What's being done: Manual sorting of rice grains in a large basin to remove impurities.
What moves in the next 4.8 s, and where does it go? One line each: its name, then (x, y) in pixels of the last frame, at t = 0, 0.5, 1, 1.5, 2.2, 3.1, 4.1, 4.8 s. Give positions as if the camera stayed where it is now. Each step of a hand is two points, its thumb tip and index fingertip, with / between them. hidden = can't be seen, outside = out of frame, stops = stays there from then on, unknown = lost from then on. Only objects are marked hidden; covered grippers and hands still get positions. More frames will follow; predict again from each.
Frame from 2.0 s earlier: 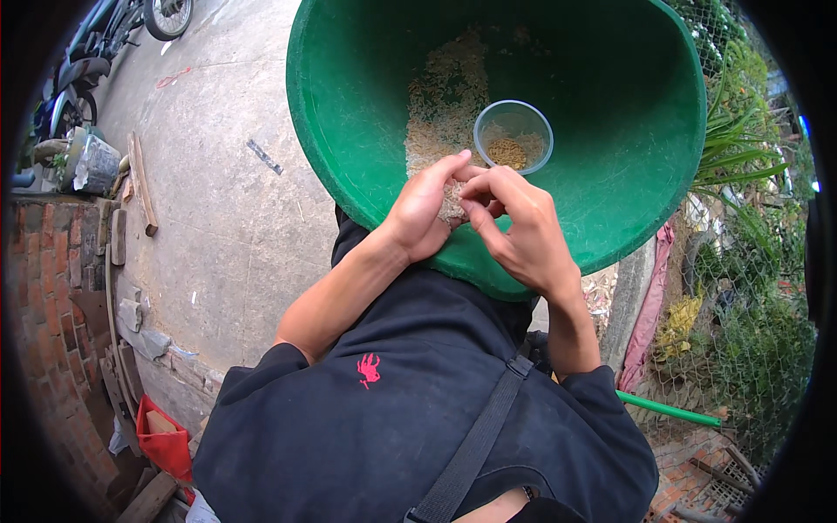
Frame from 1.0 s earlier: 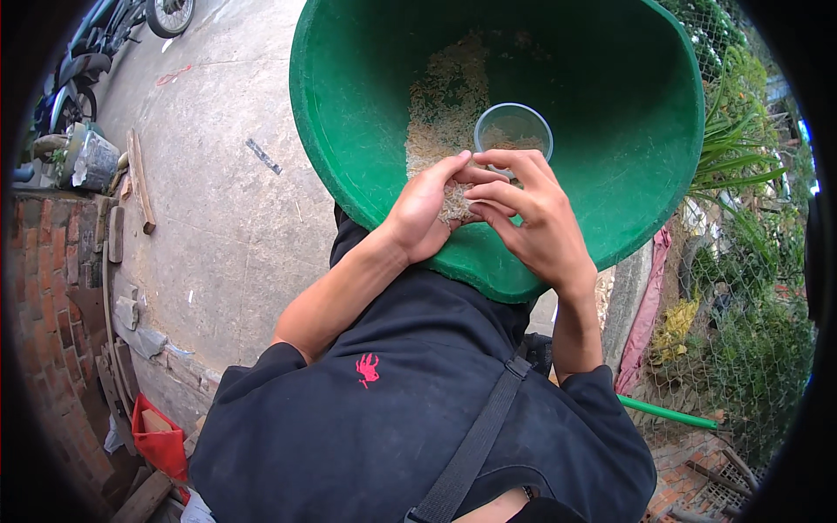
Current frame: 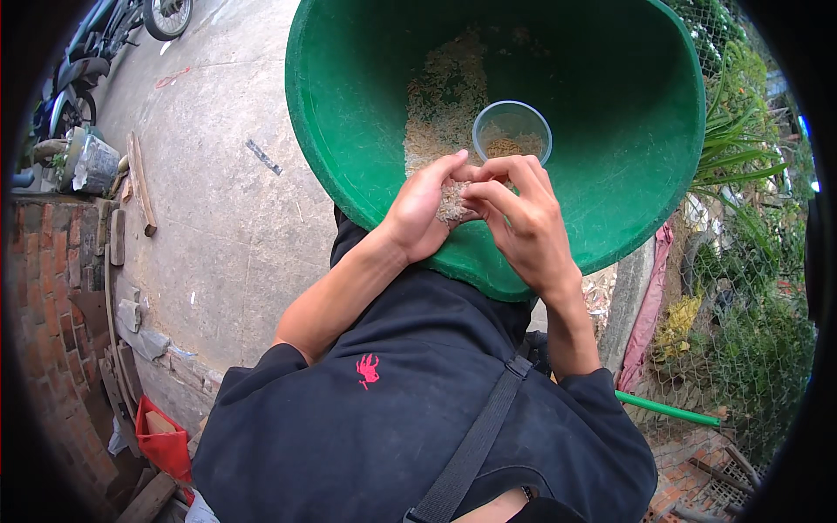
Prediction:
clear plastic cup: (511, 136) (511, 136) (511, 136) (511, 136) (511, 136) (555, 130) (569, 121) (541, 135)
left hand: (461, 152)/(488, 172) (463, 152)/(504, 181) (456, 149)/(490, 167) (456, 150)/(474, 165) (463, 154)/(497, 179) (485, 169)/(479, 176) (488, 137)/(474, 147) (490, 189)/(457, 191)
right hand: (483, 205)/(477, 194) (510, 180)/(508, 159) (485, 194)/(478, 179) (453, 221)/(453, 201) (540, 146)/(538, 128) (539, 163)/(553, 161) (546, 151)/(569, 156) (524, 168)/(549, 171)

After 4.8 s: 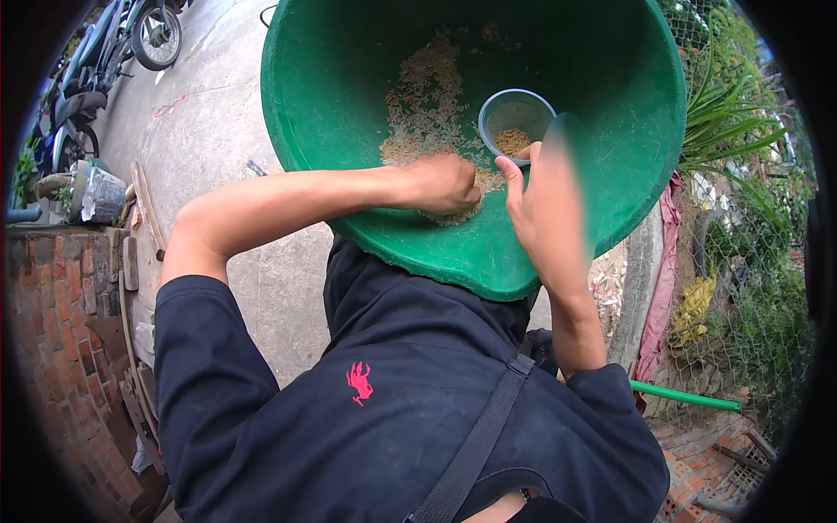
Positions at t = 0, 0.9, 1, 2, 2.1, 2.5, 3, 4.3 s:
clear plastic cup: (518, 127) (520, 124) (517, 127) (476, 130) stops
handful of rice grains: (454, 207) (412, 184) (418, 186) (427, 196) (426, 195) (432, 200) (435, 203) (442, 204)
left hand: (478, 188)/(446, 193) (391, 150)/(428, 137) (403, 153)/(437, 140) (420, 161)/(452, 158) (418, 159)/(451, 158) (422, 160)/(452, 159) (429, 162)/(453, 162) (444, 162)/(470, 179)
right hand: (504, 162)/(532, 162) (509, 155)/(538, 147) (511, 158)/(530, 148) (497, 178)/(499, 125) (503, 180)/(496, 124) (459, 194)/(451, 167) (457, 199)/(455, 175) (471, 199)/(467, 187)

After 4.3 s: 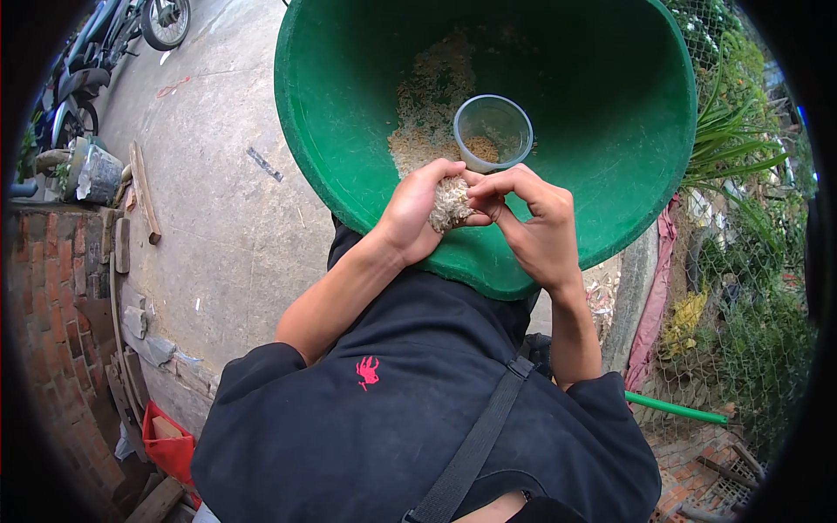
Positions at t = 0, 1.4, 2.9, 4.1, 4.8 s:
left hand: (456, 162)/(480, 180) (453, 163)/(474, 169) (457, 164)/(491, 187) (450, 155)/(474, 163) (448, 156)/(479, 171)
right hand: (482, 200)/(479, 187) (465, 201)/(471, 191) (498, 170)/(494, 186) (473, 200)/(475, 190) (483, 191)/(479, 170)

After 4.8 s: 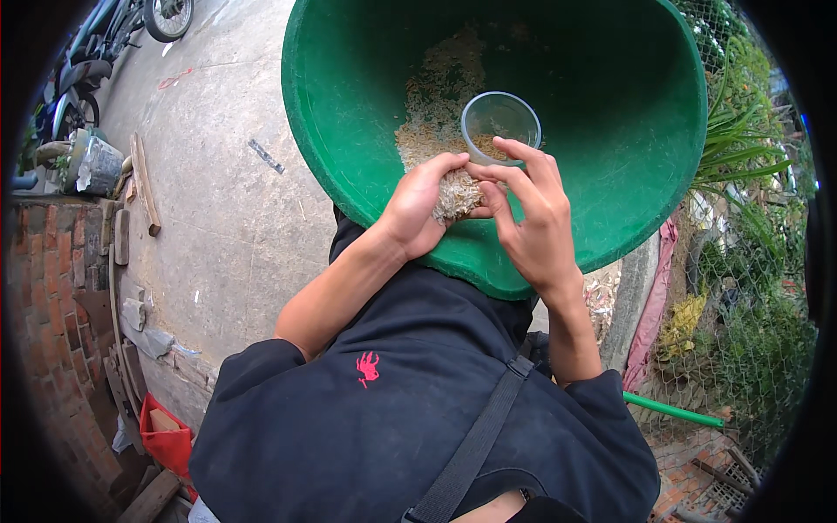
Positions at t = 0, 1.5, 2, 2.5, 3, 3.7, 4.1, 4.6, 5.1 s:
left hand: (456, 152)/(486, 168) (458, 153)/(490, 174) (464, 157)/(500, 180) (458, 153)/(489, 177) (456, 153)/(488, 176) (458, 148)/(480, 164) (460, 150)/(484, 169) (465, 153)/(494, 172) (464, 152)/(492, 174)
right hand: (491, 188)/(487, 167) (521, 180)/(510, 181) (518, 180)/(504, 179) (552, 136)/(560, 127) (527, 151)/(525, 133) (468, 196)/(459, 177) (481, 197)/(473, 184) (492, 185)/(481, 180) (494, 178)/(479, 178)

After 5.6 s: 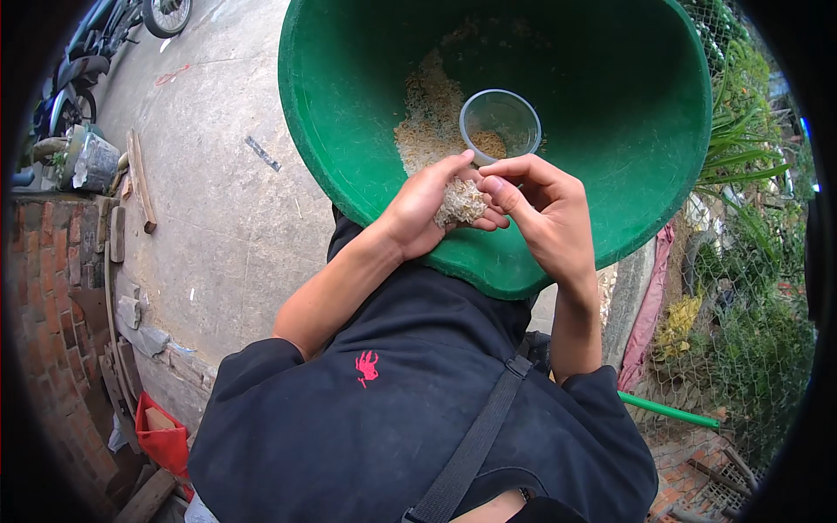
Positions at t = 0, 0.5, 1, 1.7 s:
left hand: (464, 152)/(493, 172) (462, 150)/(501, 190) (451, 144)/(494, 173) (453, 145)/(484, 164)
right hand: (491, 179)/(482, 175) (527, 149)/(531, 141) (490, 185)/(480, 165) (474, 208)/(470, 179)

